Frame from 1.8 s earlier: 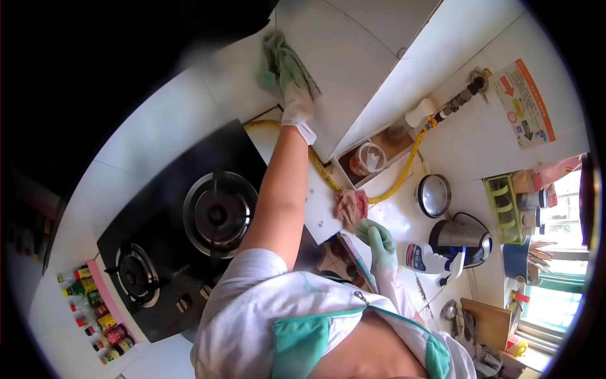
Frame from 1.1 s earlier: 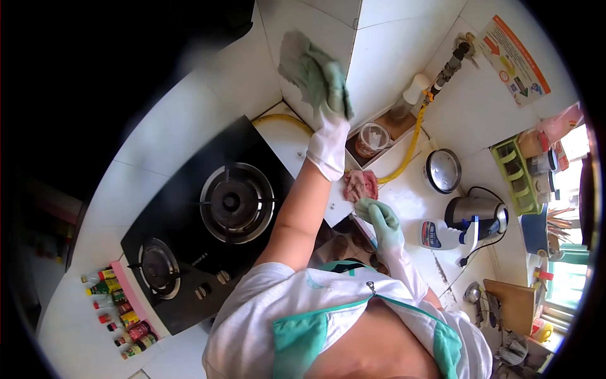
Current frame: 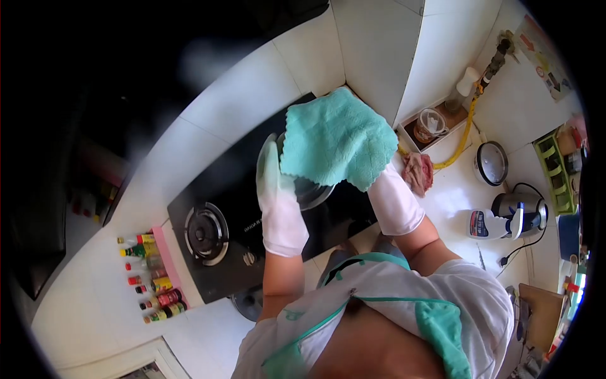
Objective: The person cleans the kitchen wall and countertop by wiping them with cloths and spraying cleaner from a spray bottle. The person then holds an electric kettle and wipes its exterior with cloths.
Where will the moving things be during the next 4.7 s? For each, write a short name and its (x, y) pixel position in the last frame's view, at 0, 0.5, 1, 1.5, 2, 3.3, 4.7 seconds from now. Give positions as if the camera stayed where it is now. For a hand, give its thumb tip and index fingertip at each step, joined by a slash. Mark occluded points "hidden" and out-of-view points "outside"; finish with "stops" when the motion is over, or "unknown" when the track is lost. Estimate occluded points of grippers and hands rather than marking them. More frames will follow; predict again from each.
green and gray cloth: (338, 140) (304, 36) (307, 41) (325, 77) (252, 82) (169, 155) (283, 90)
left hand: (270, 148)/(277, 136) (264, 216)/(260, 205) (265, 206)/(262, 197) (266, 220)/(264, 213) (265, 237)/(263, 228) unknown
right hand: (326, 125)/(323, 114) (279, 54)/(283, 48) (255, 59)/(255, 52) (302, 99)/(304, 95) (233, 84)/(229, 68) (172, 152)/(156, 153) (274, 84)/(271, 80)

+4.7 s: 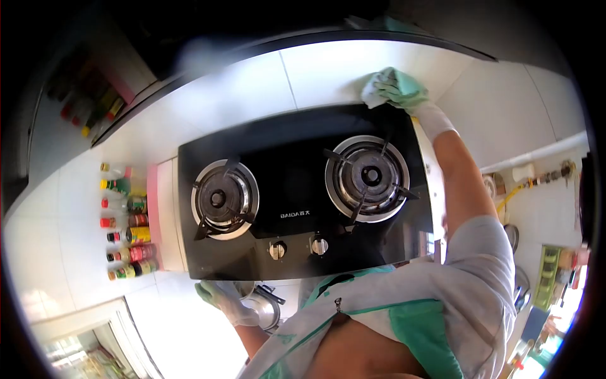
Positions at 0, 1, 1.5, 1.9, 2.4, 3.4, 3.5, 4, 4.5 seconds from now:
green and gray cloth: (390, 88) (176, 104) (128, 133) (118, 148) (145, 151) (211, 107) (175, 114) (251, 82) (368, 90)
left hand: (202, 282)/(198, 281) (170, 273)/(169, 271) (173, 252)/(164, 253) (173, 249)/(163, 250) (174, 248)/(166, 250) (177, 249)/(168, 249) (176, 249)/(167, 249) (175, 247)/(167, 249) (174, 254)/(169, 254)
right hand: (388, 77)/(381, 71) (182, 100)/(168, 87) (136, 136)/(128, 129) (125, 155)/(116, 154) (146, 165)/(141, 161) (215, 116)/(209, 100) (178, 121)/(178, 103) (242, 97)/(246, 72) (328, 81)/(346, 79)

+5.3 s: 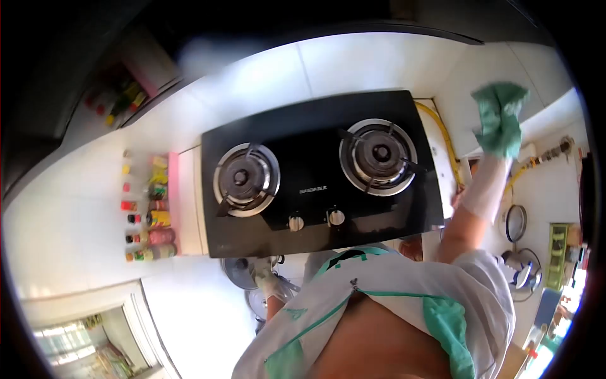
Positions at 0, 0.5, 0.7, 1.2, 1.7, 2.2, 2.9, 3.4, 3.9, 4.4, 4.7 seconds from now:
green and gray cloth: (499, 114) (454, 238) (454, 254) (460, 262) (460, 263) (463, 275) (474, 314) stops
reddish-pink rag: (464, 201) (464, 201) (464, 201) (464, 201) (464, 201) (464, 201) (470, 203) (478, 227) (465, 219) (490, 198) (501, 195)
yellow gas hose: (514, 177) (514, 177) (514, 177) (514, 177) (514, 177) (514, 177) (514, 177) (514, 177) (512, 218) (522, 210) (524, 208)
left hand: (266, 270)/(262, 270) (272, 267)/(270, 264) (269, 275)/(268, 273) (281, 267)/(279, 270) (360, 265)/(353, 263) (465, 238)/(465, 229) (468, 231)/(470, 214) (470, 234)/(472, 235) (474, 208)/(475, 203) (485, 205)/(483, 201) (488, 204)/(487, 200)
right hand: (504, 99)/(497, 85) (472, 210)/(474, 201) (465, 233)/(468, 225) (464, 257)/(467, 251) (472, 265)/(473, 261) (473, 292)/(477, 278) (480, 298)/(487, 300) (489, 240)/(494, 235) (453, 218)/(458, 211) (489, 189)/(490, 188) (498, 187)/(497, 186)

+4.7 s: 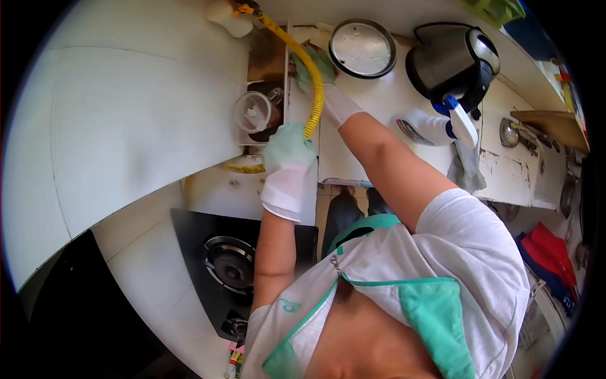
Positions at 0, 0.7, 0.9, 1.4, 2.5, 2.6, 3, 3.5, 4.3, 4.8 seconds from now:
reddish-pink rag: (311, 59) (354, 109) (357, 115) (357, 115) (357, 115) (357, 115) (357, 115) (357, 115) (343, 94) (389, 67)
yellow gas hose: (311, 128) (332, 118) (294, 40) stops
round metal lid: (363, 49) (363, 49) (363, 49) (363, 48) (374, 31) (370, 32) (355, 32) (335, 37) (340, 37) (340, 37)
white spray bottle with blue nozzle: (431, 128) (431, 128) (431, 128) (431, 128) (431, 128) (431, 128) (431, 128) (431, 128) (431, 128) (407, 120)
left hand: (305, 139)/(301, 133) (317, 120)/(310, 117) (326, 60)/(316, 55) (334, 30)/(327, 40) (331, 65)/(328, 59) (333, 63)/(331, 55) (341, 69)/(321, 45) (331, 81)/(312, 60) (452, 145)/(448, 128) (431, 112)/(418, 91)
right hand: (295, 65)/(295, 65) (356, 117)/(359, 106) (383, 79)/(381, 81) (378, 59)/(378, 72) (389, 53)/(390, 53) (386, 52)/(387, 53) (373, 49)/(374, 52) (352, 50)/(354, 53) (366, 111)/(355, 94) (376, 87)/(377, 69)

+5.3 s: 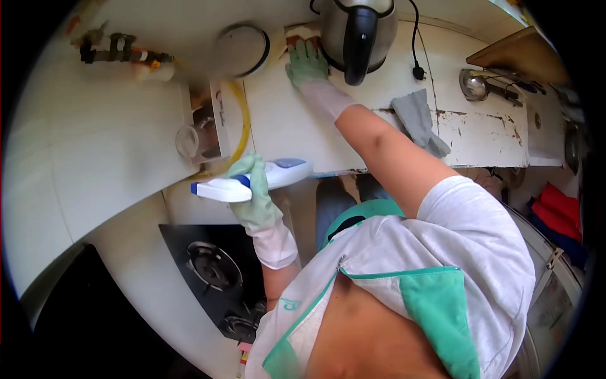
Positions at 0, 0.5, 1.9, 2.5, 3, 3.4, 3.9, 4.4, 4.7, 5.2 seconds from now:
green and gray cloth: (419, 121) (419, 121) (419, 121) (419, 121) (419, 121) (419, 121) (413, 140) (371, 177) (395, 174) (422, 155)
reddish-pink rag: (303, 45) (372, 96) (375, 106) (375, 106) (375, 106) (375, 106) (377, 99) (356, 151) (381, 143) (412, 124)
white spray bottle with blue nozzle: (258, 178) (291, 185) (522, 178) (483, 129) (444, 93) (468, 123) (465, 135) (415, 144) (470, 159) (500, 181)
steel electric kettle: (359, 33) (359, 33) (359, 41) (295, 148) (292, 150) (280, 144) stops
left hand: (261, 164)/(251, 159) (306, 176)/(290, 153) (394, 26)/outside (311, 150)/(288, 105) (270, 124)/(262, 109) (233, 136)/(223, 108) (406, 141)/(396, 114) (356, 186)/(356, 169) (380, 179)/(382, 165) (405, 158)/(413, 140)
right hand: (292, 65)/(292, 46) (362, 117)/(363, 100) (516, 176)/(530, 147) (481, 137)/(473, 101) (444, 108)/(423, 84) (466, 136)/(454, 109) (460, 147)/(447, 113) (429, 163)/(417, 142) (468, 175)/(465, 153) (494, 190)/(500, 169)

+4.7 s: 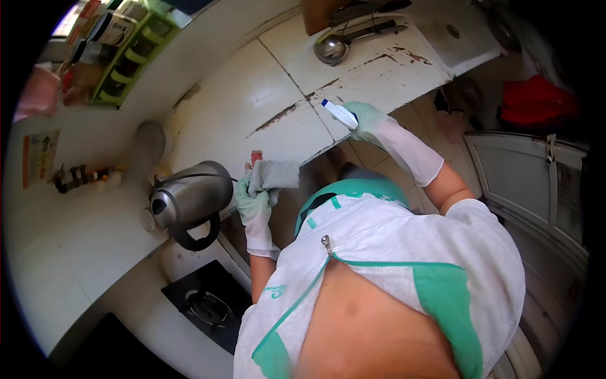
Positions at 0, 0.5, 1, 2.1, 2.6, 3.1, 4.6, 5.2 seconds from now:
green and gray cloth: (275, 176) (287, 147) (312, 129) (285, 122) (285, 122) (285, 122) (301, 99) (418, 98)
reddish-pink rag: (255, 158) (268, 128) (262, 121) (270, 117) stops
white spray bottle with blue nozzle: (346, 117) (409, 114) (398, 83) (320, 98) (320, 95) (320, 93) (263, 161) (382, 58)
steel ladles: (341, 45) (341, 45) (341, 45) (349, 43) (331, 14) (329, 11) stops
left hand: (265, 187)/(259, 175) (277, 159)/(275, 140) (316, 135)/(296, 108) (335, 94)/(317, 85) (336, 93)/(318, 84) (337, 94)/(317, 82) (282, 155)/(264, 143) (378, 69)/(366, 50)
right hand: (351, 134)/(337, 116) (408, 127)/(403, 103) (375, 89)/(378, 54) (386, 27)/(380, 26) outside outside (334, 88)/(321, 80) (422, 87)/(418, 72)

